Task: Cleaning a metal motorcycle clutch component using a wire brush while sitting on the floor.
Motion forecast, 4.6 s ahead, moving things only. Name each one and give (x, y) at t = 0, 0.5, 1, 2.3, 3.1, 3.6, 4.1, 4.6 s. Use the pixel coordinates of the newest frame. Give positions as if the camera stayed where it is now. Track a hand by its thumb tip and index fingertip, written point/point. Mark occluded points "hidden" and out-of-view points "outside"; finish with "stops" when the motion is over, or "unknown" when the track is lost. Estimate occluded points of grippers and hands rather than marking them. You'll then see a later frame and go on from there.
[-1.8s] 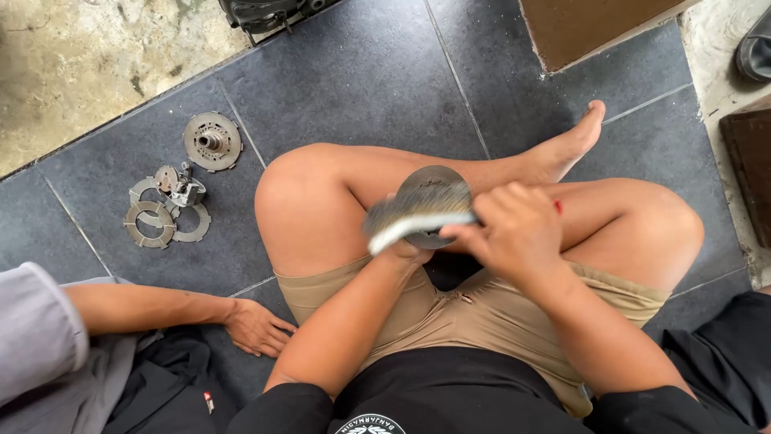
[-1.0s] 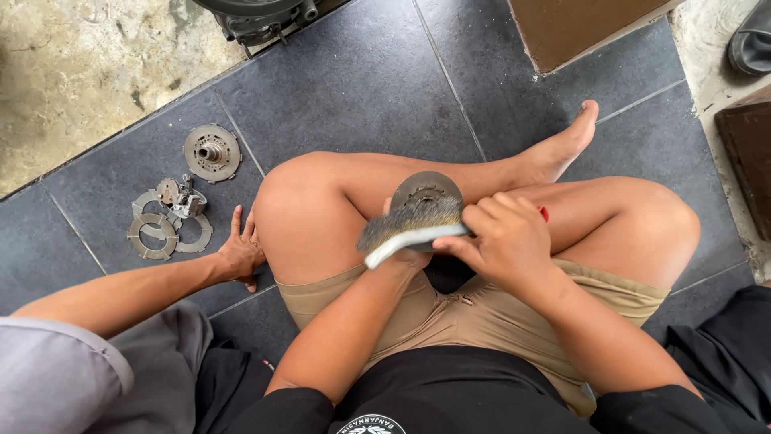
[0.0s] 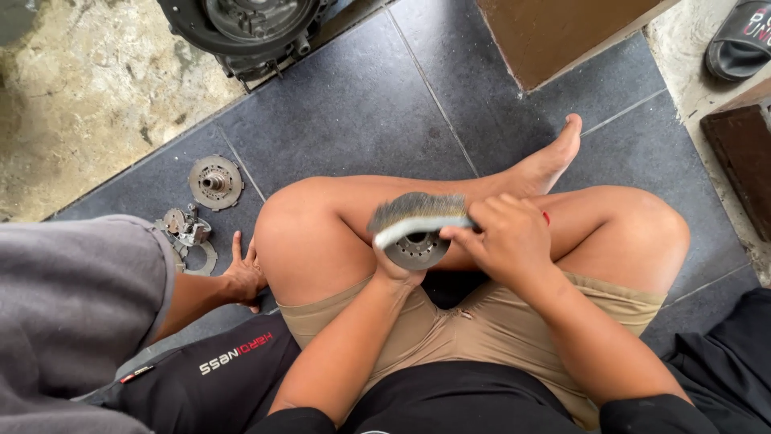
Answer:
round metal clutch hub: (416, 237) (418, 238) (417, 234) (415, 235) (435, 203) (437, 202) (447, 202) (454, 210)
wire brush with red handle: (442, 218) (445, 216) (446, 206) (445, 212) (477, 183) (459, 222) (460, 231) (460, 243)
left hand: (413, 220)/(430, 215) (419, 225)/(435, 218) (426, 227)/(440, 219) (438, 226)/(448, 215) (431, 184)/(453, 179) (437, 179)/(448, 197) (439, 199)/(460, 201) (449, 207)/(460, 206)
right hand: (445, 236)/(481, 230) (449, 234)/(486, 230) (447, 222)/(482, 218) (452, 228)/(483, 224) (482, 207)/(517, 204) (468, 238)/(501, 221) (463, 249)/(500, 219) (467, 258)/(506, 223)

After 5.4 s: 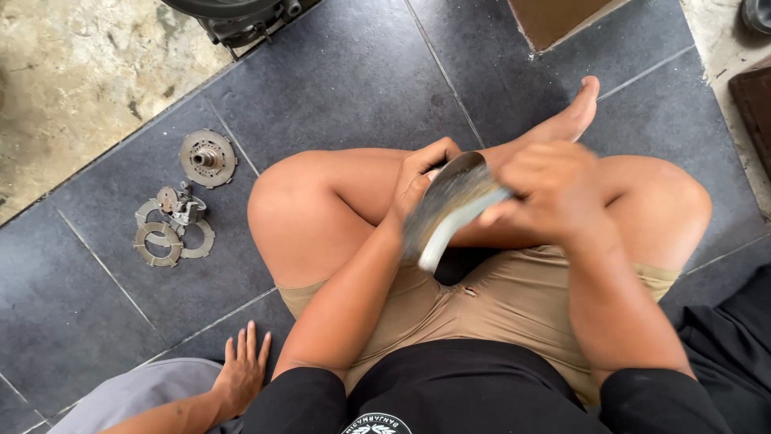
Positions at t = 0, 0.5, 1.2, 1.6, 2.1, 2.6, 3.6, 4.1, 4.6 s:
round metal clutch hub: (448, 183) (443, 206) (454, 189) (439, 202) (448, 171) (456, 169) (466, 201) (444, 175) (462, 192)
wire brush with red handle: (466, 204) (502, 171) (455, 223) (493, 169) (479, 174) (458, 198) (465, 179) (457, 185) (480, 172)
left hand: (443, 178)/(461, 180) (439, 184)/(448, 192) (447, 171)/(459, 191) (432, 176)/(448, 184) (425, 173)/(456, 166) (430, 171)/(460, 150) (450, 158)/(468, 170) (425, 163)/(449, 146) (461, 178)/(478, 168)
right hand: (474, 223)/(519, 194) (519, 191)/(559, 179) (457, 247)/(507, 209) (506, 188)/(546, 179) (493, 189)/(530, 179) (462, 212)/(501, 195) (473, 194)/(509, 191) (467, 195)/(506, 190) (487, 192)/(528, 191)

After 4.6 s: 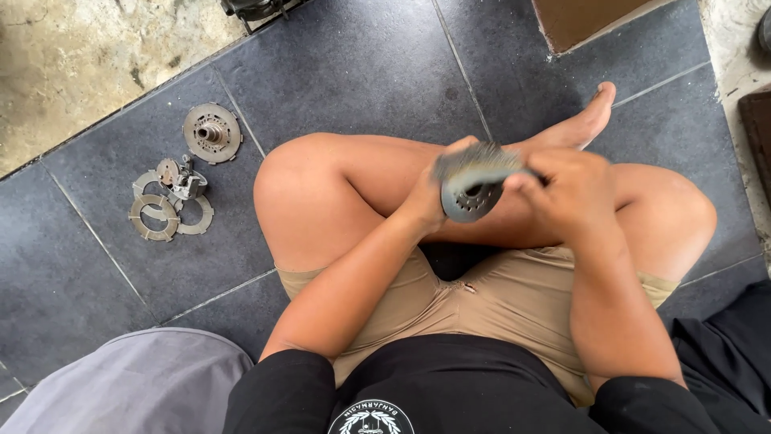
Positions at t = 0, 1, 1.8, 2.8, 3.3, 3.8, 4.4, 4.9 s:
round metal clutch hub: (472, 188) (458, 175) (460, 181) (454, 157) (447, 153) (440, 160) (434, 160) (419, 148)
wire brush with red handle: (494, 169) (487, 146) (483, 158) (465, 189) (472, 179) (483, 158) (462, 206) (468, 198)
left hand: (473, 174)/(490, 166) (467, 167)/(487, 156) (479, 163)/(481, 170) (425, 131)/(445, 146) (421, 132)/(441, 146) (417, 128)/(438, 143) (415, 124)/(438, 138) (401, 112)/(427, 127)
right hand: (500, 189)/(539, 191) (496, 168)/(529, 192) (491, 175)/(524, 198) (482, 187)/(523, 202) (491, 179)/(530, 190) (492, 173)/(528, 188) (481, 202)/(515, 206) (484, 199)/(525, 194)

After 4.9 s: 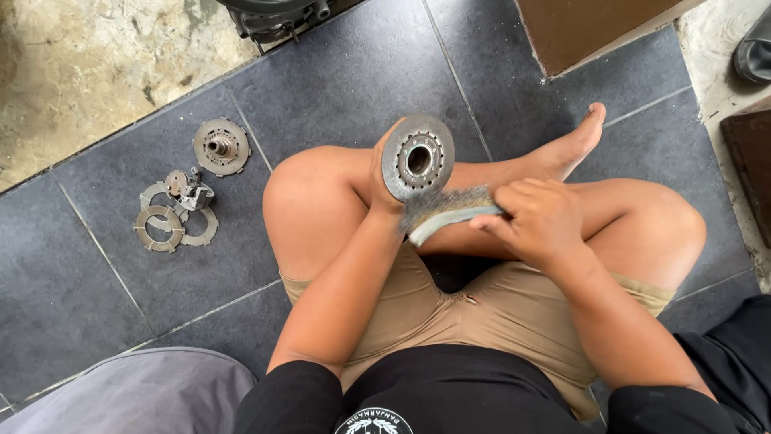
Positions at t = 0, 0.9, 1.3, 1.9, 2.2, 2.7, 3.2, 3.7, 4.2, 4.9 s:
round metal clutch hub: (418, 159) (428, 158) (436, 162) (442, 165) (441, 165) (456, 157) (449, 150) (454, 158) stops
wire brush with red handle: (465, 209) (471, 161) (455, 185) (447, 202) (452, 176) (480, 128) (457, 138) stops
left hand: (402, 125)/(426, 140) (408, 131)/(431, 145) (409, 135)/(433, 148) (411, 135)/(437, 147) (413, 130)/(440, 141) (420, 136)/(447, 148) (375, 136)/(434, 135) (439, 144)/(442, 141) (448, 145)/(448, 141) (447, 139)/(446, 137)
right hand: (480, 209)/(520, 206) (465, 190)/(501, 188) (480, 188)/(502, 188) (462, 202)/(495, 199) (467, 193)/(493, 192) (494, 152)/(511, 153) (478, 164)/(493, 156) (483, 174)/(495, 165) (492, 173)/(495, 164) (487, 172)/(503, 142)

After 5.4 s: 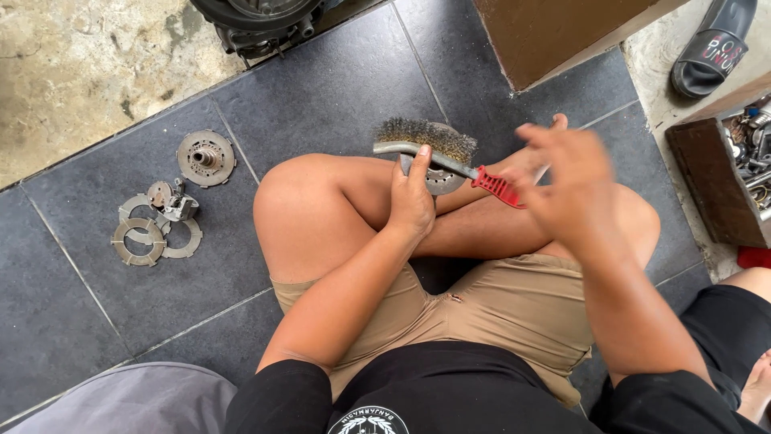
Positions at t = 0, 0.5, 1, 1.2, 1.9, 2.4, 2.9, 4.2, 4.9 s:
round metal clutch hub: (436, 169) (440, 169) (441, 169) (442, 169) (437, 152) (435, 169) (430, 171) (422, 165) (427, 162)
wire brush with red handle: (442, 151) (445, 148) (447, 150) (447, 150) (459, 185) (446, 200) (457, 203) (473, 182) (460, 182)
left hand: (423, 152)/(427, 155) (432, 150)/(431, 150) (436, 152)/(434, 150) (436, 152)/(434, 149) (395, 138)/(422, 124) (395, 139)/(418, 135) (398, 138)/(417, 144) (406, 140)/(424, 143) (421, 150)/(428, 138)
right hand: (515, 167)/(527, 130) (470, 190)/(487, 169) (471, 190)/(477, 169) (470, 189)/(478, 166) (483, 200)/(476, 191) (472, 211)/(474, 199) (473, 215)/(487, 198) (486, 195)/(502, 185) (475, 196)/(490, 188)

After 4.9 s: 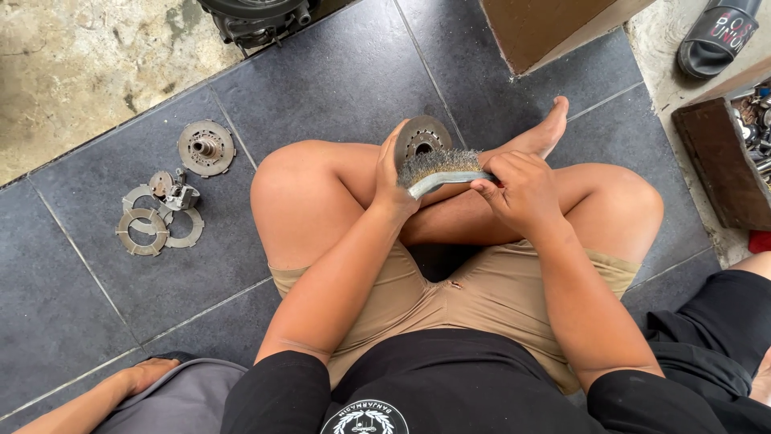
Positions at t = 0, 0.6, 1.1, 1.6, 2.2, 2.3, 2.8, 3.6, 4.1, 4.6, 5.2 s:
round metal clutch hub: (423, 152) (428, 162) (430, 154) (446, 170) (431, 181) (435, 175) (368, 231) (340, 259) (328, 278) (336, 266) (400, 236)
wire brush with red handle: (455, 171) (451, 171) (462, 188) (475, 154) (465, 174) (464, 183) (378, 274) (303, 324) (339, 284) (357, 287) (432, 217)
left hand: (417, 139)/(423, 127) (420, 139)/(432, 150) (408, 130)/(422, 141) (395, 150)/(435, 143) (389, 169)/(414, 162) (390, 165)/(421, 154) (300, 234)/(321, 217) (262, 295)/(255, 278) (288, 287)/(255, 270) (311, 260)/(345, 246) (373, 211)/(400, 209)
right hand: (471, 184)/(487, 177) (468, 186)/(485, 178) (480, 197)/(504, 186) (488, 180)/(507, 172) (480, 198)/(497, 192) (481, 204)/(496, 199) (398, 276)/(395, 241) (319, 321)/(319, 293) (355, 279)/(358, 252) (367, 274)/(379, 239) (435, 220)/(460, 204)

